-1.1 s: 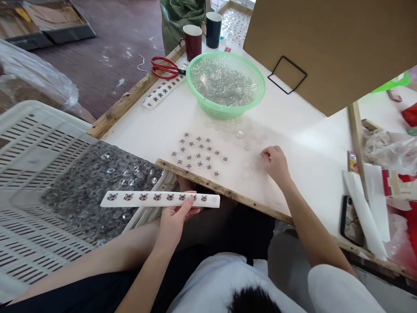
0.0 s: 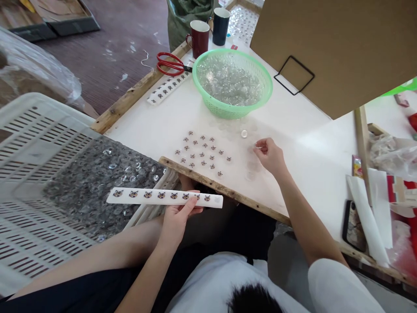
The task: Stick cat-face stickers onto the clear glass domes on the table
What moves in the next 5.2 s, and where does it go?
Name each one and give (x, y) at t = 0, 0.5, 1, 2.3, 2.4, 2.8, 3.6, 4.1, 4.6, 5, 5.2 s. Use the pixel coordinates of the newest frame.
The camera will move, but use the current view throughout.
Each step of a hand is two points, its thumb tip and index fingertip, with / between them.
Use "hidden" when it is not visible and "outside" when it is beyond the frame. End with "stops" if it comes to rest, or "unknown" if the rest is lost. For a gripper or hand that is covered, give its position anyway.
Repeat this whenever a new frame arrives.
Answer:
right hand: (254, 149)/(257, 145) (254, 155)/(253, 151) (258, 152)/(258, 151) (253, 156)/(252, 158) (251, 155)/(251, 158) (262, 151)/(262, 151) (265, 151)/(262, 149) (271, 151)/(271, 154) (268, 163)/(265, 160) (254, 147)/(254, 141) (249, 145)/(247, 137)

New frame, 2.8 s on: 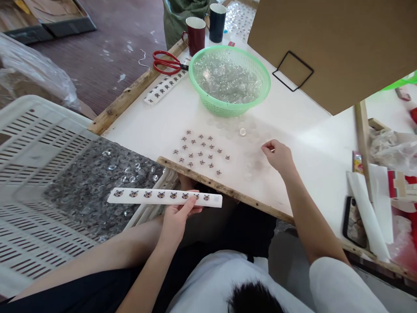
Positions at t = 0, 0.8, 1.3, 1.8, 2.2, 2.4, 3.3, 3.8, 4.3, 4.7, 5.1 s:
white sticker backing strip: (164, 197) (166, 198) (165, 197) (166, 198) (168, 198) (164, 199) (164, 198) (164, 198) (165, 198) (169, 202) (161, 209)
cat-face sticker: (207, 197) (208, 198) (207, 198) (209, 199) (210, 200) (206, 198) (207, 198) (206, 198) (207, 198) (211, 203) (209, 206)
cat-face sticker: (185, 196) (186, 196) (186, 196) (187, 196) (187, 196) (183, 196) (184, 195) (184, 196) (184, 196) (188, 200) (188, 204)
cat-face sticker: (173, 196) (174, 195) (174, 195) (175, 196) (176, 196) (172, 196) (172, 195) (172, 196) (173, 195) (175, 200) (175, 206)
cat-face sticker: (161, 195) (162, 195) (162, 195) (163, 195) (164, 195) (160, 196) (160, 195) (159, 196) (161, 195) (162, 200) (160, 206)
cat-face sticker: (148, 195) (149, 195) (149, 194) (150, 195) (151, 195) (146, 196) (146, 196) (146, 196) (147, 195) (148, 200) (144, 208)
cat-face sticker: (134, 194) (135, 194) (135, 194) (135, 194) (137, 194) (132, 195) (131, 196) (132, 196) (133, 195) (133, 201) (126, 211)
cat-face sticker: (119, 193) (121, 194) (120, 193) (120, 194) (122, 193) (117, 195) (116, 196) (116, 197) (118, 196) (116, 202) (105, 214)
left hand: (196, 197)/(197, 192) (197, 198)/(198, 192) (197, 197)/(198, 192) (197, 198)/(198, 193) (198, 198)/(199, 193) (196, 197)/(196, 192) (197, 197)/(196, 192) (197, 197)/(196, 192) (197, 197)/(197, 192) (199, 202)/(200, 195) (200, 205)/(200, 197)
right hand: (261, 149)/(261, 150) (264, 149)/(261, 148) (270, 149)/(271, 152) (267, 161)/(264, 159) (253, 146)/(253, 139) (247, 144)/(245, 136) (269, 160)/(269, 157) (267, 168)/(267, 163) (269, 174)/(272, 170) (240, 187)/(239, 184) (213, 203)/(210, 206)

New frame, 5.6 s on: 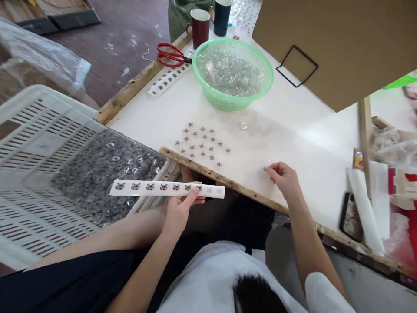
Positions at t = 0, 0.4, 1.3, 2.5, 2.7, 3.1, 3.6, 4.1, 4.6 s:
cat-face sticker: (265, 170) (262, 171) (222, 164) stops
cat-face sticker: (199, 188) (200, 188) (205, 194) (205, 194) (207, 194) (236, 168) (248, 167) (246, 169) (213, 166)
cat-face sticker: (188, 187) (189, 187) (195, 192) stops
cat-face sticker: (176, 187) (177, 186) (184, 191) stops
cat-face sticker: (164, 187) (165, 186) (171, 188) stops
cat-face sticker: (150, 186) (151, 185) (158, 187) (160, 189) (160, 189) (158, 187) stops
cat-face sticker: (136, 186) (137, 185) (143, 186) (144, 188) (145, 188) (143, 186) stops
cat-face sticker: (120, 186) (122, 185) (127, 183) (126, 187) (127, 187) (126, 185) (128, 184) stops
right hand: (266, 167)/(269, 170) (263, 170)/(264, 172) (211, 192)/(207, 194) (212, 193)/(209, 195) (212, 192)/(209, 191) (239, 171)/(241, 173) (251, 166)/(254, 170) (250, 168)/(251, 170) (261, 172)/(264, 167)

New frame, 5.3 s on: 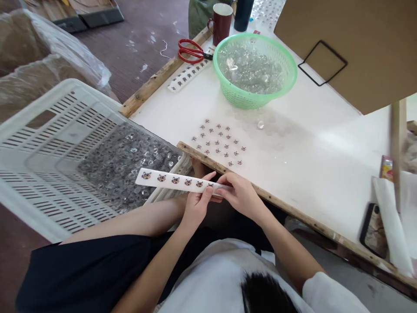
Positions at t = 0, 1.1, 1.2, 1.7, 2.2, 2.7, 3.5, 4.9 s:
white sticker backing strip: (187, 183) (201, 183) (201, 183) (207, 185) (209, 184) (209, 185) (212, 187) (214, 186)
cat-face sticker: (211, 185) (265, 156) (266, 156) (252, 156) (249, 159) stops
cat-face sticker: (199, 183) (212, 183) (213, 183) (217, 186) (216, 185) (274, 155) (259, 159) (258, 160)
cat-face sticker: (188, 183) (202, 181) (202, 181) (207, 182) (207, 181) (209, 182) (210, 183) (214, 185)
cat-face sticker: (175, 180) (191, 179) (191, 179) (196, 180) (197, 177) (198, 179) (200, 180) (205, 182)
cat-face sticker: (162, 178) (179, 178) (180, 177) (184, 177) (187, 173) (188, 175) (190, 176) (195, 178)
cat-face sticker: (146, 176) (166, 175) (166, 175) (172, 174) (175, 169) (177, 171) (179, 171) (184, 174)
left hand: (211, 187)/(213, 173) (211, 183)/(213, 179) (211, 182)/(213, 179) (213, 185)/(214, 178) (211, 185)/(213, 178) (212, 185)/(214, 180) (213, 185)/(216, 181) (208, 184)/(214, 175)
right hand: (220, 189)/(219, 186) (267, 156)/(269, 158) (266, 156)/(269, 159) (256, 155)/(251, 152) (219, 185)/(215, 185) (272, 156)/(274, 157) (260, 158)/(257, 153) (216, 185)/(215, 185)

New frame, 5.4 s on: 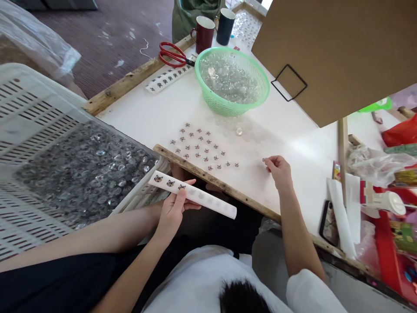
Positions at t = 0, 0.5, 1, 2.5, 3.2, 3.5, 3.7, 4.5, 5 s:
white sticker backing strip: (193, 194) (193, 192) (196, 196) (196, 196) (197, 198) stops
cat-face sticker: (264, 161) (258, 164) (242, 173) stops
cat-face sticker: (181, 187) (181, 185) (184, 187) (246, 150) (232, 153) (230, 155) stops
cat-face sticker: (170, 183) (170, 182) (175, 184) (179, 185) (180, 185) (184, 186) (184, 188) (206, 173) (251, 153)
cat-face sticker: (158, 179) (158, 177) (162, 178) (169, 180) (170, 181) (174, 181) (175, 182) (171, 178) (173, 179)
left hand: (184, 190)/(194, 182) (184, 188)/(193, 181) (186, 190)/(190, 177) (200, 198)/(198, 183) (200, 199)/(199, 185) (203, 201)/(202, 194) (203, 203)/(200, 201) (201, 198)/(198, 198) (202, 201)/(200, 200)
right hand: (264, 158)/(267, 161) (259, 163)/(262, 165) (214, 180)/(211, 176) (248, 149)/(250, 151) (235, 152)/(232, 148) (197, 177)/(194, 175) (185, 188)/(183, 190) (212, 171)/(213, 173) (251, 153)/(255, 155)

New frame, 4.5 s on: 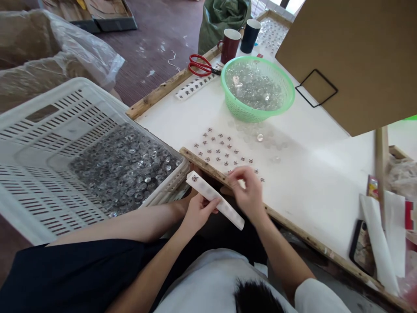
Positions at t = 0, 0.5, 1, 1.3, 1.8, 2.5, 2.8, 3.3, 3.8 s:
white sticker backing strip: (216, 199) (217, 202) (218, 202) (220, 205) stops
cat-face sticker: (228, 177) (272, 160) (260, 161) (260, 160) (260, 160) (260, 160) (260, 160) (260, 160) hidden
cat-face sticker: (195, 178) (196, 179) (197, 180) (205, 183) (205, 184) (279, 158) (278, 159) hidden hidden
left hand: (221, 200)/(218, 199) (223, 203)/(220, 202) (223, 203)/(220, 202) (224, 206)/(222, 207) (221, 209)/(220, 209) (225, 204)/(221, 205) stops
right hand: (235, 175)/(236, 177) (272, 160)/(276, 162) (262, 161)/(264, 156) (219, 179)/(219, 176) (211, 185)/(210, 188) (280, 157)/(282, 159) (278, 158)/(281, 159) (271, 167)/(278, 154) (223, 173)/(221, 149)

